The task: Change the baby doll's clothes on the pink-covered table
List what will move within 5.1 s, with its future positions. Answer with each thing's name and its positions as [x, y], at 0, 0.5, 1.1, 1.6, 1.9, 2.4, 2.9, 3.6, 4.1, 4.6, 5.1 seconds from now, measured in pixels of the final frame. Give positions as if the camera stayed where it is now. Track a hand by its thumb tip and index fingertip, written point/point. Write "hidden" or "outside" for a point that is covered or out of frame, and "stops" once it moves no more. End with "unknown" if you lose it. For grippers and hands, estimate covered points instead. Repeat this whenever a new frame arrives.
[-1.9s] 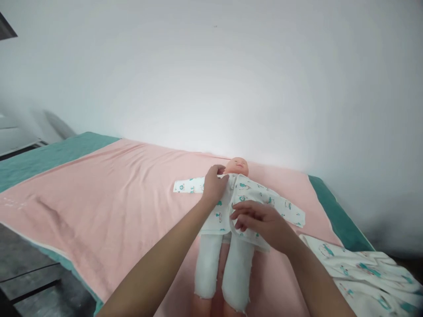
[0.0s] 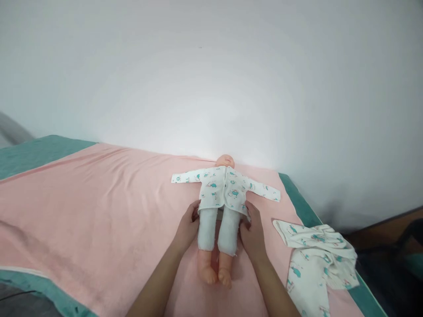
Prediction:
white printed baby shirt: [223, 188] [224, 188] [243, 189] [248, 192] stops
white printed baby pants: [319, 260] [319, 260] [319, 260] [319, 274] [311, 256] outside [191, 293] [240, 279] [233, 253] [215, 285] outside
left hand: [205, 214]/[204, 201] [197, 210]/[197, 206] [185, 194]/[188, 195] [192, 246]/[198, 239] [209, 243]/[214, 232] [200, 255]/[208, 209] [195, 238]/[218, 209] [218, 256]/[205, 245] [222, 212]/[236, 206] [205, 250]/[225, 196] [169, 175]/[188, 156]
right hand: [243, 220]/[246, 202] [251, 221]/[251, 208] [262, 201]/[262, 212] [325, 260]/[317, 254] [335, 231]/[325, 225] [241, 287]/[221, 281] [201, 243]/[207, 209] [298, 245]/[322, 239] [258, 212]/[248, 205] [232, 192]/[236, 198] [264, 258]/[291, 238]

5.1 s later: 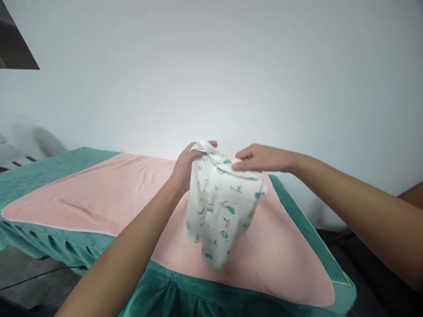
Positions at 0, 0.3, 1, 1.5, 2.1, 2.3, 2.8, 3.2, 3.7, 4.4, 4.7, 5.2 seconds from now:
white printed baby pants: [221, 201] [225, 200] [226, 206] [225, 205] [223, 242] [221, 241] [220, 215] [220, 210] [214, 204] [216, 205] [224, 200] [221, 204]
left hand: [207, 151]/[211, 147] [236, 179]/[234, 173] [231, 185]/[236, 185] [228, 187]/[231, 186] [228, 227]/[229, 220] [230, 227]/[230, 221] [227, 193]/[226, 192] [220, 192]/[219, 190] [210, 189]/[208, 191] [210, 187]/[212, 188] [220, 196]/[221, 192] [211, 188]/[216, 187]
right hand: [234, 168]/[245, 170] [239, 147]/[238, 155] [227, 177]/[222, 180] [230, 177]/[224, 180] [231, 230]/[227, 226] [231, 224]/[229, 223] [239, 210]/[235, 201] [241, 201]/[241, 195] [215, 194]/[216, 196] [217, 204]/[213, 200] [220, 186]/[217, 185] [215, 198]/[211, 196]

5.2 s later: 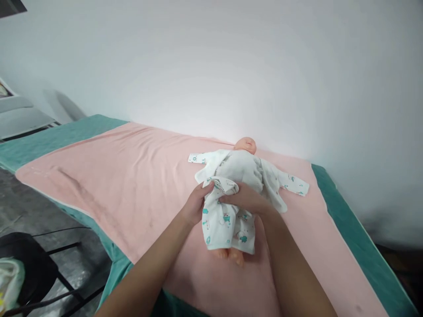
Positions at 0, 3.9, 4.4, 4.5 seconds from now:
baby doll: [239, 172] [236, 183] stops
white printed baby pants: [225, 218] [223, 271] [222, 276] [220, 275]
left hand: [215, 183]/[224, 180] [213, 252]/[212, 237] [203, 269]/[202, 256] [200, 271]/[198, 259]
right hand: [220, 199]/[216, 192] [229, 244]/[227, 251] [223, 243]/[229, 246] unknown

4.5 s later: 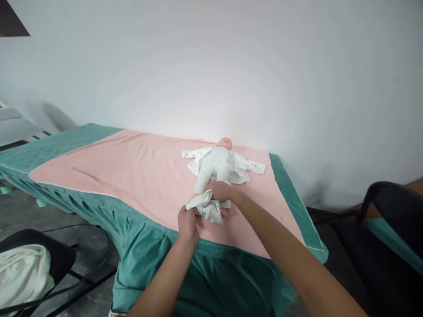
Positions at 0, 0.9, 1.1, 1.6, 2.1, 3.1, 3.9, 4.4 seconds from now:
white printed baby pants: [209, 208] [210, 209] [209, 207] [207, 201] [212, 193] stops
left hand: [198, 207]/[196, 203] [200, 204]/[198, 198] [194, 201]/[194, 198] [195, 183]/[195, 182] [201, 167]/[204, 164] [199, 172]/[200, 171] [197, 182]/[199, 179] [206, 208]/[209, 200]

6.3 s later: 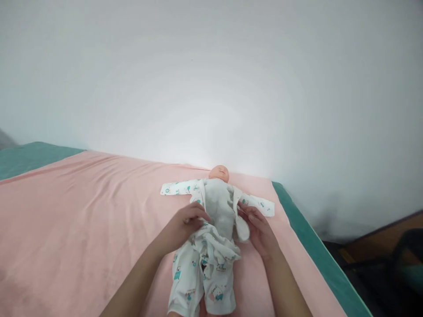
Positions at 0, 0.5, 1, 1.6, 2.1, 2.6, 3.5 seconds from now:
baby doll: [217, 214] [218, 214] [217, 201] [216, 198] stops
white printed baby shirt: [238, 204] [239, 204] [235, 187] [235, 189] [236, 189] [238, 191] [233, 179]
white printed baby pants: [206, 264] [206, 264] [206, 264] [206, 264] [206, 264] [206, 264] [207, 245]
left hand: [203, 221]/[208, 221] [195, 192]/[201, 196] [198, 178]/[202, 180] [196, 178]/[201, 181] [202, 192]/[202, 184] [204, 196]/[199, 182] [197, 192]/[199, 192]
right hand: [251, 213]/[249, 213] [245, 204]/[243, 202] [244, 186]/[245, 186] [239, 190]/[239, 191] [237, 193]/[238, 194] [252, 196]/[253, 194] [207, 213]/[207, 217]

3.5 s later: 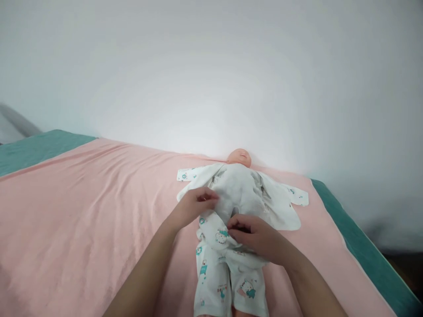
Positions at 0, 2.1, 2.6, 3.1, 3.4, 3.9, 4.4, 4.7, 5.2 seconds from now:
white printed baby pants: [227, 260] [239, 237] [236, 237] [236, 239] [236, 239] [236, 240] [241, 242] [236, 241] [235, 240]
left hand: [215, 198]/[218, 197] [219, 178]/[215, 180] unknown
right hand: [231, 232]/[231, 237] [262, 182]/[264, 181] [263, 208]/[260, 201] [259, 199]/[259, 198] [265, 197]/[264, 193] [255, 199]/[253, 191] [260, 194]/[257, 192] [258, 200]/[257, 193] [259, 187]/[258, 183]

